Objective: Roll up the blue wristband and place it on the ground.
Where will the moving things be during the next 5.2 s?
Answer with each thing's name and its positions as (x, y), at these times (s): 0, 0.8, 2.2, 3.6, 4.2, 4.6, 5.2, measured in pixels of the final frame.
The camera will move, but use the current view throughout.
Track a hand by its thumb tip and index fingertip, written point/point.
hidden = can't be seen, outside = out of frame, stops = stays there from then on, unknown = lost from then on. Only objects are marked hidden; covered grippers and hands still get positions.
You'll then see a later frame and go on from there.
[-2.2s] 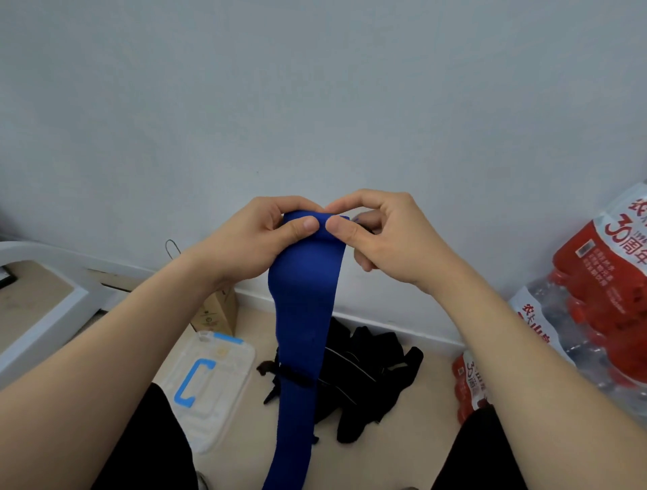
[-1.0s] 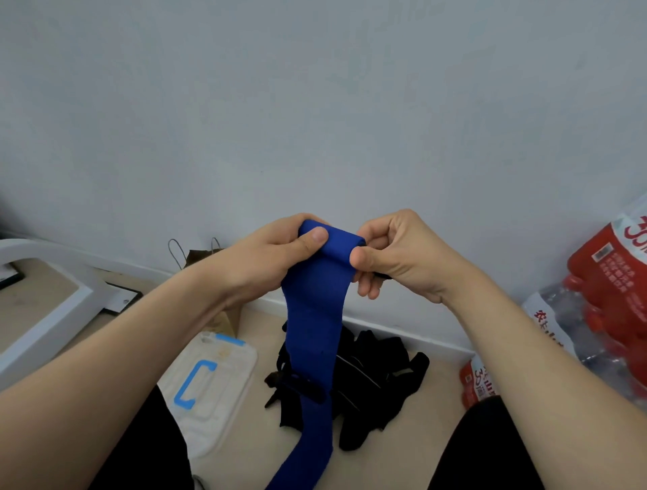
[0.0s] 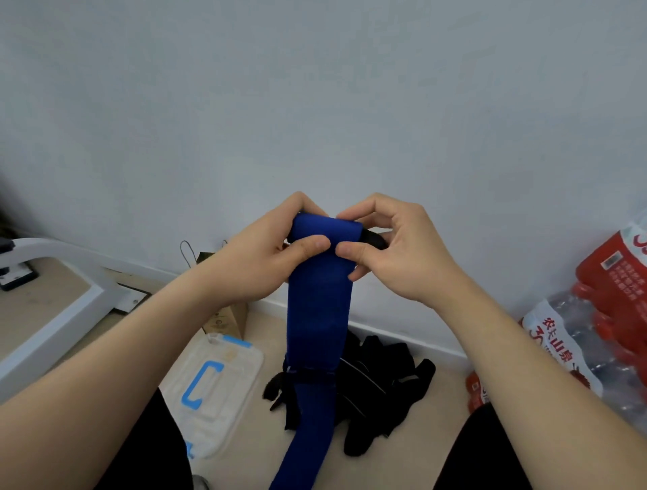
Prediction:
blue wristband: (319, 293) (317, 291) (332, 276) (334, 272) (330, 264) (345, 267) (335, 270)
left hand: (322, 236)/(321, 231) (323, 213)/(321, 229) (332, 208)/(346, 214) (350, 237)/(355, 229) (333, 216)/(332, 201) (348, 232)/(346, 207) (336, 252)/(338, 248)
right hand: (342, 250)/(344, 226) (339, 221)/(338, 231) (351, 239)/(359, 211) (355, 248)/(355, 211) (340, 256)/(342, 242) (338, 240)/(372, 190) (347, 231)/(344, 209)

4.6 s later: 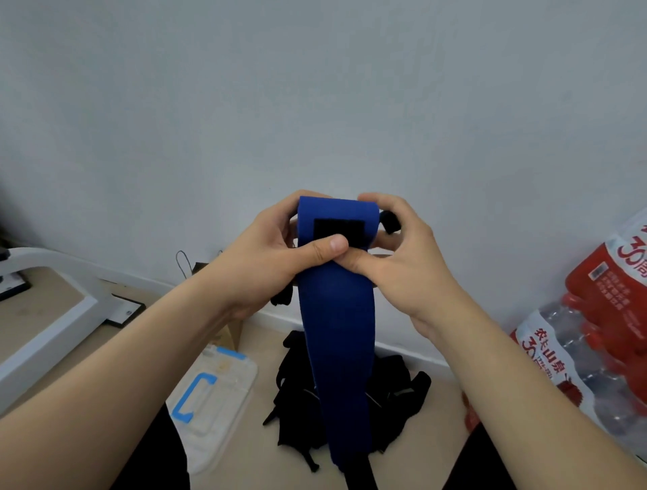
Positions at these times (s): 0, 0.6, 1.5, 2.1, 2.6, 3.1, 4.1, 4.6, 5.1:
blue wristband: (337, 275) (327, 277) (365, 270) (386, 259) (372, 248) (371, 253) (365, 252) (368, 260) (365, 258)
left hand: (339, 240)/(338, 217) (329, 260)/(331, 257) (365, 232)/(357, 211) (395, 199)/(390, 179) (362, 208)/(359, 192) (360, 217)/(365, 207) (369, 234)/(374, 204) (378, 239)/(374, 213) (384, 233)/(375, 204)
right hand: (330, 248)/(364, 200) (339, 239)/(336, 219) (373, 231)/(355, 236) (399, 203)/(396, 202) (381, 197)/(378, 195) (382, 205)/(380, 204) (384, 208)/(378, 201) (379, 219)/(380, 207) (396, 199)/(374, 214)

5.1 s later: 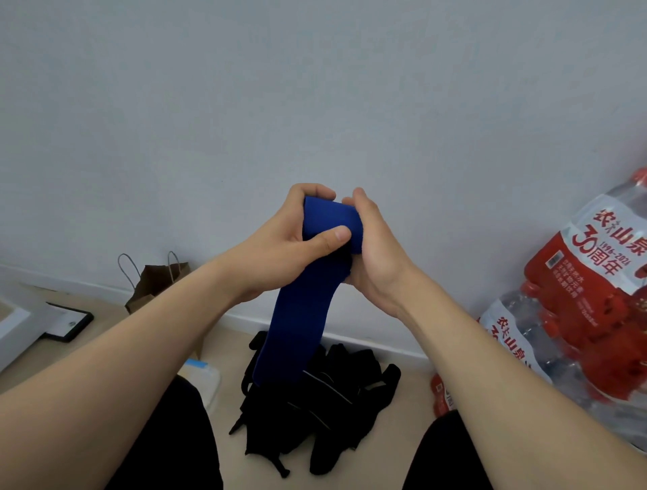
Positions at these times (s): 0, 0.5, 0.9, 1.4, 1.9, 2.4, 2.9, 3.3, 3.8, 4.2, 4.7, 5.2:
blue wristband: (323, 258) (316, 260) (310, 239) (321, 249) (332, 232) (339, 209) (342, 211) (352, 213) (333, 229) (339, 225) (341, 246) (334, 244)
left hand: (341, 230)/(332, 198) (330, 219)/(326, 206) (314, 232)/(311, 192) (300, 231)/(312, 212) (353, 257)/(330, 216) (355, 244)/(319, 197) (358, 240)/(335, 180) (349, 203)/(321, 205) (340, 252)/(329, 212) (362, 251)/(342, 217) (339, 270)/(332, 209) (342, 223)/(332, 219)
right hand: (355, 192)/(334, 209) (335, 202)/(340, 201) (348, 241)/(343, 186) (331, 244)/(323, 232) (349, 215)/(336, 230) (362, 195)/(361, 212) (350, 226)/(324, 216) (369, 203)/(367, 203) (347, 220)/(327, 227) (349, 200)/(347, 209) (346, 220)/(345, 226) (339, 214)/(347, 222)

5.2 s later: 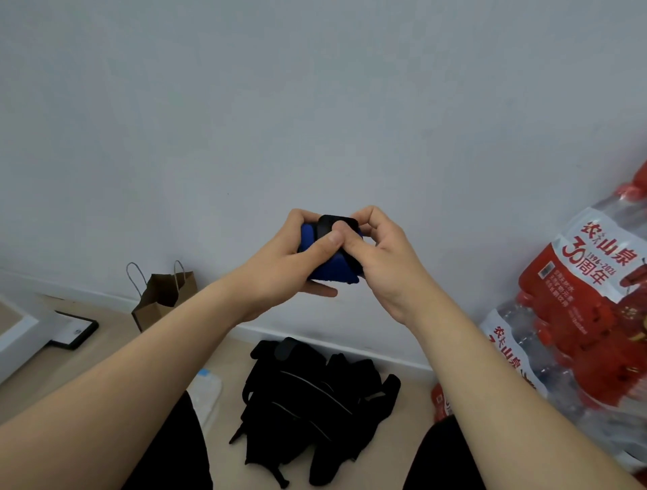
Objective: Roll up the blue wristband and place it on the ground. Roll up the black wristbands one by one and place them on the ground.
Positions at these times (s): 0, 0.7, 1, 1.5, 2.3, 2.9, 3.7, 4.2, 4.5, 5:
blue wristband: (333, 253) (334, 261) (338, 326) (254, 459) (210, 449) (196, 447) stops
black wristband with grey edges: (311, 399) (311, 399) (311, 399) (311, 399) (311, 399) (309, 409) (314, 426) (304, 422) (313, 399) (335, 361)
black wristband with white logo: hidden hidden hidden (373, 407) (373, 407) (369, 434) (353, 462) outside outside outside
left hand: (340, 233)/(331, 229) (313, 225)/(331, 228) (330, 296)/(328, 307) (249, 487)/(259, 433) (185, 473)/(199, 437) (260, 474)/(248, 452) (269, 446)/(242, 445) outside/(282, 459) outside/(286, 455) (272, 409)/(288, 431)
right hand: (337, 225)/(345, 232) (334, 235)/(348, 246) (346, 293)/(362, 317) outside/(329, 481) (325, 433)/(329, 443) (308, 481)/(301, 461) outside/(360, 450) (328, 463)/(336, 435) (331, 406)/(328, 409) (341, 342)/(334, 332)

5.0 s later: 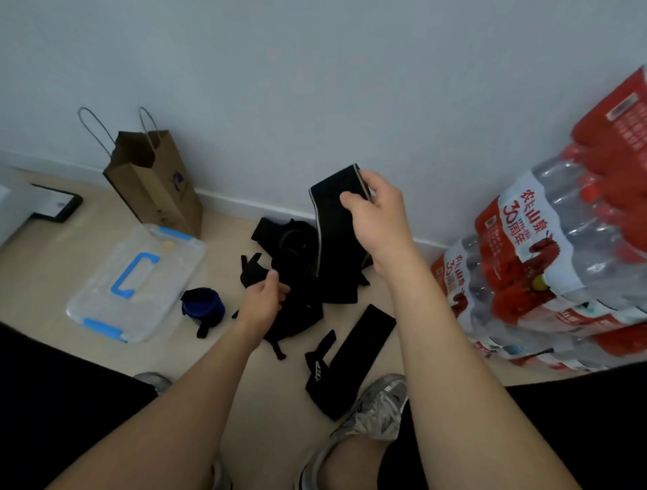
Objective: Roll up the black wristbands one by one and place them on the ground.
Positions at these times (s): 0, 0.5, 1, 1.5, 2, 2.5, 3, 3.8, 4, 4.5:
black wristband with grey edges: (339, 227) (277, 322) (246, 363) (252, 389) (270, 364) (243, 373) (259, 362) (272, 350) (268, 346) (267, 348)
black wristband with grey edges: hidden hidden hidden hidden hidden hidden (323, 278) (322, 283) (307, 265) (330, 198)
black wristband with white logo: (349, 362) (349, 362) (349, 362) (349, 362) (349, 362) (347, 362) (374, 319) stops
black wristband with yellow lettering: hidden (330, 305) (295, 365) (292, 357) (352, 303) (362, 310) (387, 301) (388, 289) stops
left hand: (272, 272)/(290, 292) (275, 297)/(285, 306) (234, 328)/(233, 342) (255, 379)/(248, 360) (235, 358)/(241, 343) (237, 347)/(234, 344) (252, 337)/(254, 335) (284, 315)/(278, 323) (279, 314)/(283, 318) (279, 302)/(268, 322)
right hand: (348, 198)/(340, 187) (292, 336)/(270, 331) (319, 379)/(322, 382) (283, 366)/(304, 363) (380, 310)/(380, 310) (307, 394)/(327, 349) (336, 325)/(343, 303) (345, 282)/(342, 277) (331, 240)/(323, 238) (386, 169)/(373, 148)

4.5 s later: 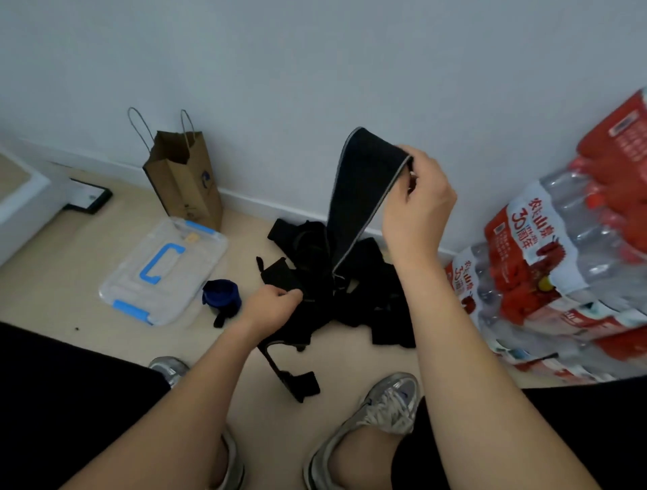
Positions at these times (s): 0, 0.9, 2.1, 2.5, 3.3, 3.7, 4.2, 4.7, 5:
black wristband with grey edges: (283, 338) (263, 387) (253, 333) (277, 344) (271, 339) (276, 335) (314, 306) (306, 311) (282, 327)
black wristband with grey edges: (359, 192) (328, 282) (328, 364) (346, 386) (352, 349) (364, 377) (343, 357) (352, 337) (358, 334)
left hand: (299, 293)/(289, 310) (320, 326)/(323, 321) (259, 278)/(280, 282) (287, 285)/(306, 293) (297, 310)/(304, 289) (310, 299)/(302, 295) (254, 363)/(256, 349) (249, 372)/(261, 336) (247, 339)/(243, 321)
right hand: (409, 169)/(398, 151) (351, 224)/(368, 192) (402, 354)/(398, 341) (303, 340)/(281, 312) (336, 304)/(325, 313) (328, 293)/(318, 301) (409, 231)/(406, 240) (380, 233)/(380, 243) (339, 255)/(330, 264)

